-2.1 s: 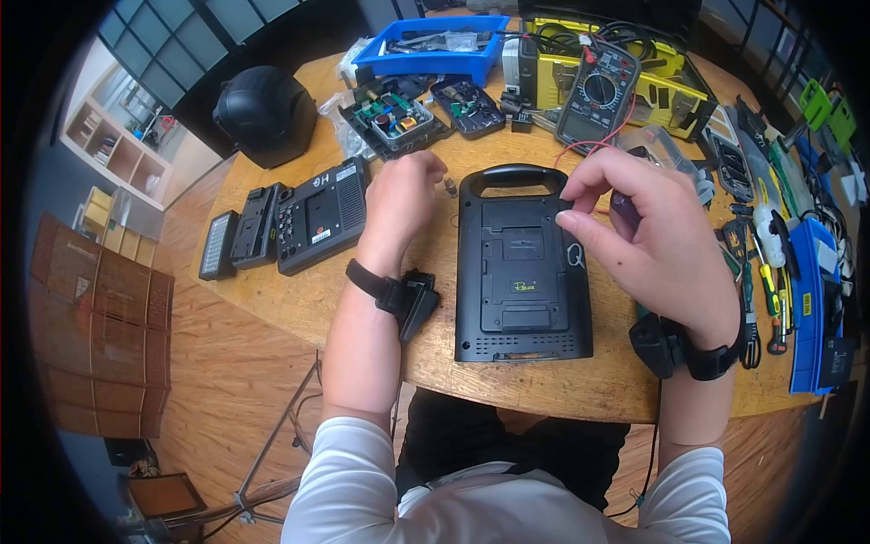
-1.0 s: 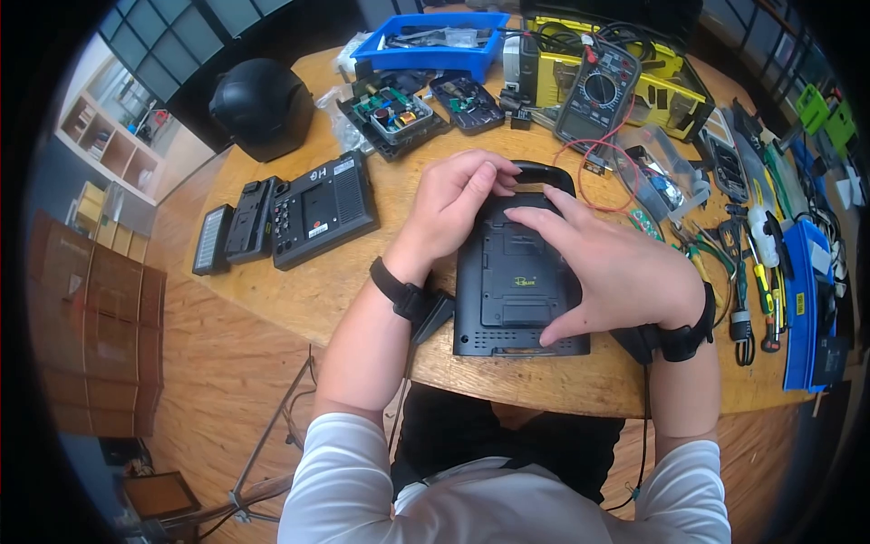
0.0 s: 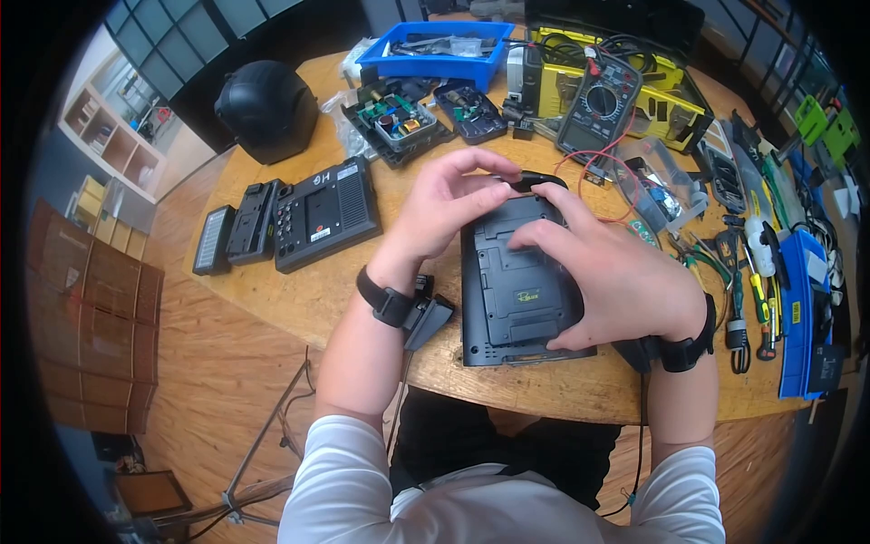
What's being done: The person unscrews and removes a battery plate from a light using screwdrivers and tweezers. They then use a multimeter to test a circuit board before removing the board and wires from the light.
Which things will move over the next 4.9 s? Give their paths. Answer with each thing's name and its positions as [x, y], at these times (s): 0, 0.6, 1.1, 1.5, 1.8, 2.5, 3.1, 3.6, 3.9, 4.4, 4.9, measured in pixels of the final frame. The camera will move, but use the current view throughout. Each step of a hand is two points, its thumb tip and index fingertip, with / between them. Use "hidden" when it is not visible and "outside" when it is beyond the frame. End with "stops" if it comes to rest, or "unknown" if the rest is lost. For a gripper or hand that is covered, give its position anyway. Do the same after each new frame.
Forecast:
black light body with carry handle: [527, 272] [542, 272] [553, 279] [535, 286] [534, 287] [501, 295] [601, 267] [590, 274] [566, 251] [527, 244] [551, 217]
black battery plate: [519, 272] [508, 265] [512, 269] [488, 272] [511, 289] [459, 378] [431, 341] [420, 323] [422, 320] [478, 352] [559, 341]
purple and orange screwdriver: hidden hidden hidden hidden hidden hidden [707, 209] [696, 244] [658, 267] [649, 248] [683, 240]
left hand: [503, 188]/[513, 166] [483, 203]/[503, 154] [504, 199]/[525, 171] [480, 194]/[507, 191] [511, 218]/[527, 219] [483, 436]/[457, 413] [422, 387]/[398, 392] [426, 374]/[382, 363] [424, 367]/[382, 358] [491, 413]/[455, 395] [546, 409]/[547, 374]
right hand: [561, 331]/[525, 242] [564, 308]/[547, 223] [581, 307]/[579, 255] [591, 311]/[586, 268] [597, 305]/[591, 267] [594, 238]/[584, 211] [662, 213]/[656, 155] [642, 241]/[643, 163] [595, 271]/[591, 174] [596, 243]/[580, 186] [627, 180]/[610, 127]

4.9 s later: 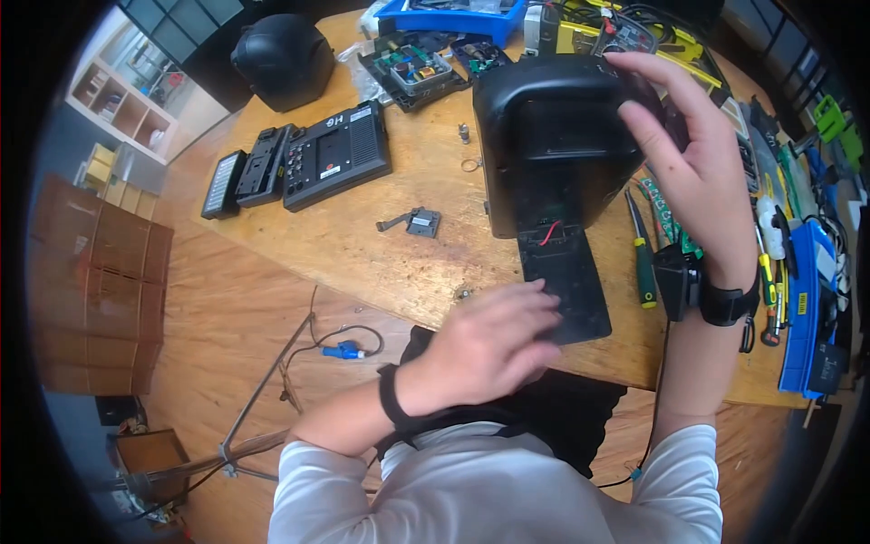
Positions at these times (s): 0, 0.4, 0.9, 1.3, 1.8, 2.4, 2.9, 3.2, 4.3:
black battery plate: [563, 283] [563, 284] [563, 284] [563, 284] [559, 250] [559, 260] stops
purple and orange screwdriver: [689, 173] [709, 178] [631, 212] [612, 222] [632, 206] [595, 209] [600, 209] [600, 210] [592, 205]
left hand: [545, 351]/[548, 312] [542, 188]/[434, 97] [543, 252]/[481, 150] [520, 177]/[426, 83] [581, 354]/[587, 310] [558, 345]/[564, 312] [554, 339]/[555, 311] stops
right hand: [632, 110]/[614, 60] [703, 178]/[716, 109] [633, 217]/[664, 186] [616, 218]/[638, 182] [632, 213]/[673, 176] [594, 220]/[614, 186] [599, 223]/[621, 191] [597, 224]/[622, 194] [587, 218]/[604, 193]

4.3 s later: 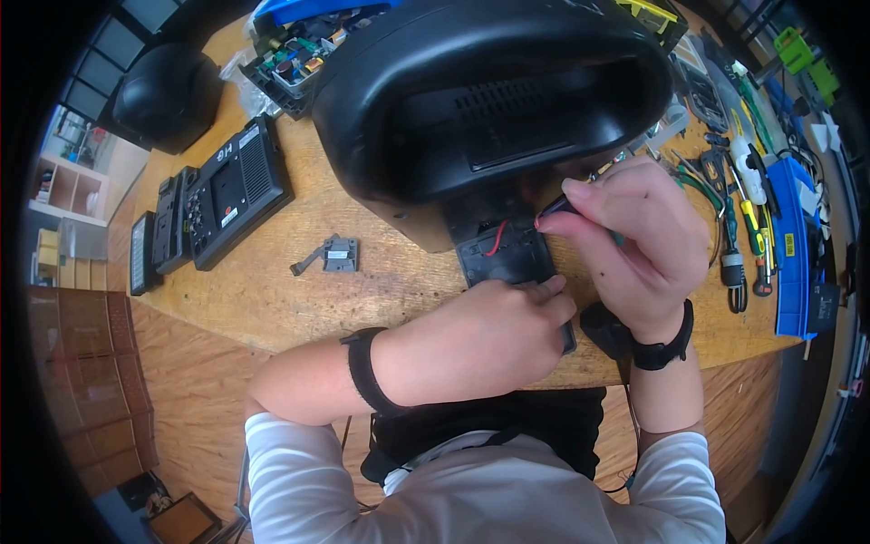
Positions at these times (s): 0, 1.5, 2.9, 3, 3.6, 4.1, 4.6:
right hand: [545, 229]/[569, 195] [573, 219]/[584, 204] [562, 244]/[562, 241] [557, 245]/[561, 235] [579, 219]/[587, 197] [565, 237]/[567, 218] [545, 245]/[559, 230]

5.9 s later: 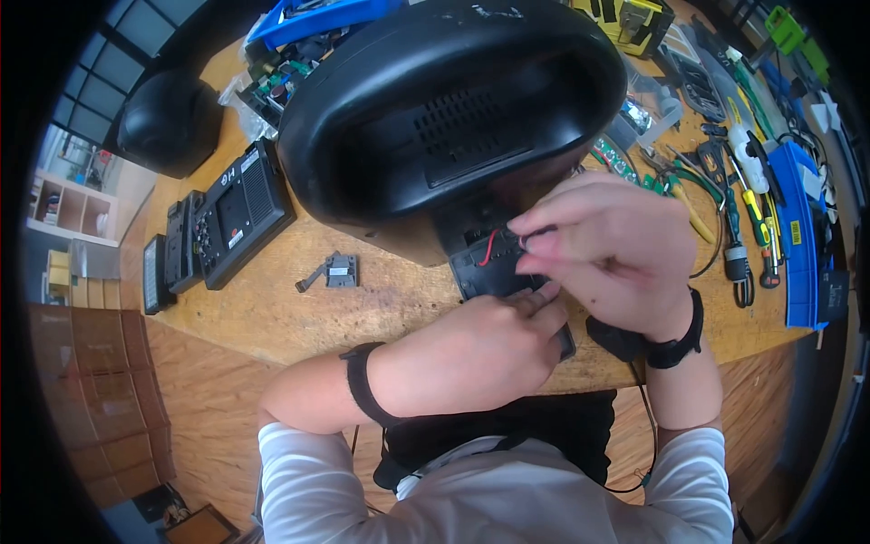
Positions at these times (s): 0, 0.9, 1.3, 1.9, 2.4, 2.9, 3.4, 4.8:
purple and orange screwdriver: [533, 239] [535, 226] [535, 225] [534, 222] [533, 224] [533, 232] [533, 236] [485, 244]
left hand: [528, 377]/[532, 344] [526, 378]/[528, 345] [523, 380]/[523, 349] [527, 367]/[527, 341] [529, 373]/[528, 341] [529, 381]/[531, 340] [526, 377]/[527, 341] [532, 359]/[524, 343]
right hand: [541, 259]/[551, 253] [519, 239]/[544, 218] [519, 266]/[504, 254] [533, 228]/[550, 193] [544, 229]/[553, 202] [555, 234]/[545, 217] [556, 241]/[547, 223] [512, 238]/[511, 211]

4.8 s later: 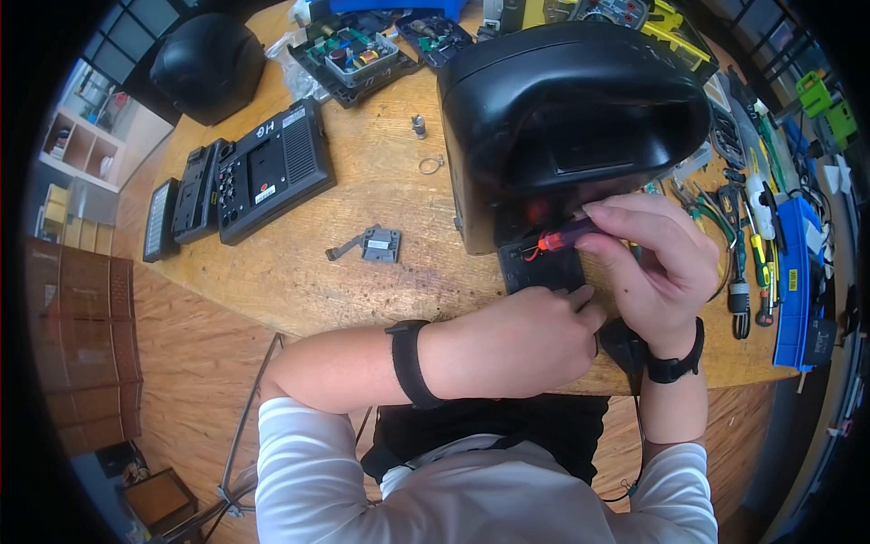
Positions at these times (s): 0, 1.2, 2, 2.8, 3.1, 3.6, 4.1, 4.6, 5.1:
black light body with carry handle: [560, 136] [560, 136] [560, 136] [560, 136] [560, 136] [560, 136] [560, 136] [571, 155] [549, 146]
black battery plate: [544, 275] [525, 280] [521, 281] [533, 281] [524, 282] [545, 275] [607, 269] [571, 233] [534, 217]
purple and orange screwdriver: [563, 237] [527, 252] [525, 252] [532, 251] [546, 257] [712, 243] [686, 216] [637, 230] [629, 226]
left hand: [563, 356]/[557, 339] [555, 357]/[556, 346] [553, 361]/[552, 350] [554, 359]/[559, 341] [552, 354]/[552, 341] [566, 362]/[572, 336] [555, 292]/[574, 271] [545, 229]/[523, 62] [527, 218]/[423, 81]
right hand: [584, 235]/[595, 211] [559, 263]/[538, 252] [552, 264]/[541, 251] [562, 264]/[552, 253] [557, 286]/[545, 273] [768, 204]/[761, 157] [713, 161]/[697, 150] [589, 255]/[620, 137] [569, 261]/[621, 162]

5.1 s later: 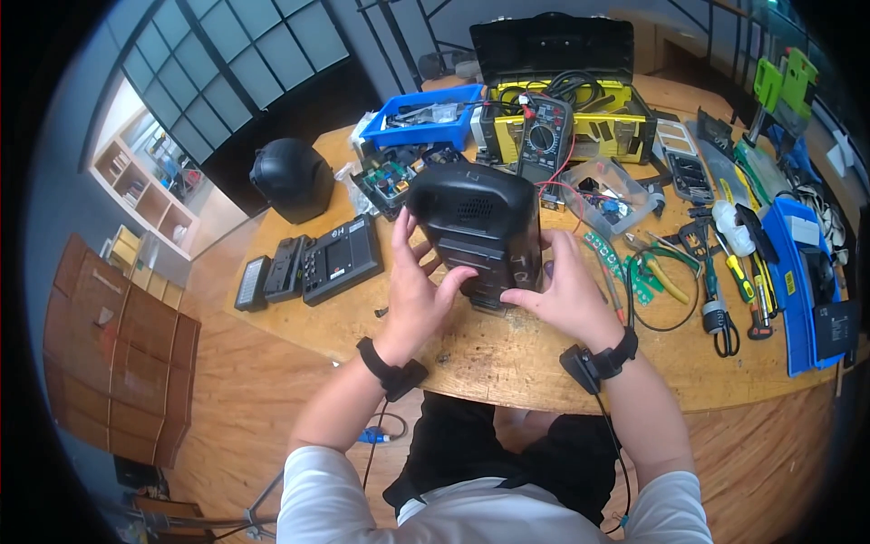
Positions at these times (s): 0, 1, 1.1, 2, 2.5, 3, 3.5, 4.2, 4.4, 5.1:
black light body with carry handle: [478, 231] [459, 243] [458, 241] [494, 301] [508, 308] stops
purple and orange screwdriver: [549, 271] [552, 290] [558, 286] [569, 290] [602, 220] [563, 209] [499, 215] [498, 219] [495, 221] [482, 237]
left hand: [475, 274]/[406, 209] [507, 298]/[434, 248] [503, 295]/[430, 247] [466, 259]/[492, 269] [464, 279]/[456, 247] [488, 264]/[505, 255] [493, 263]/[502, 253] [501, 266]/[507, 259] stops
right hand: [506, 298]/[539, 231] [513, 297]/[506, 260] [519, 294]/[508, 264] [539, 296]/[543, 286] [594, 228]/[586, 193] [574, 191]/[577, 163] [500, 220]/[494, 192] [496, 219]/[492, 195] [496, 228]/[486, 202] [493, 227]/[480, 210]

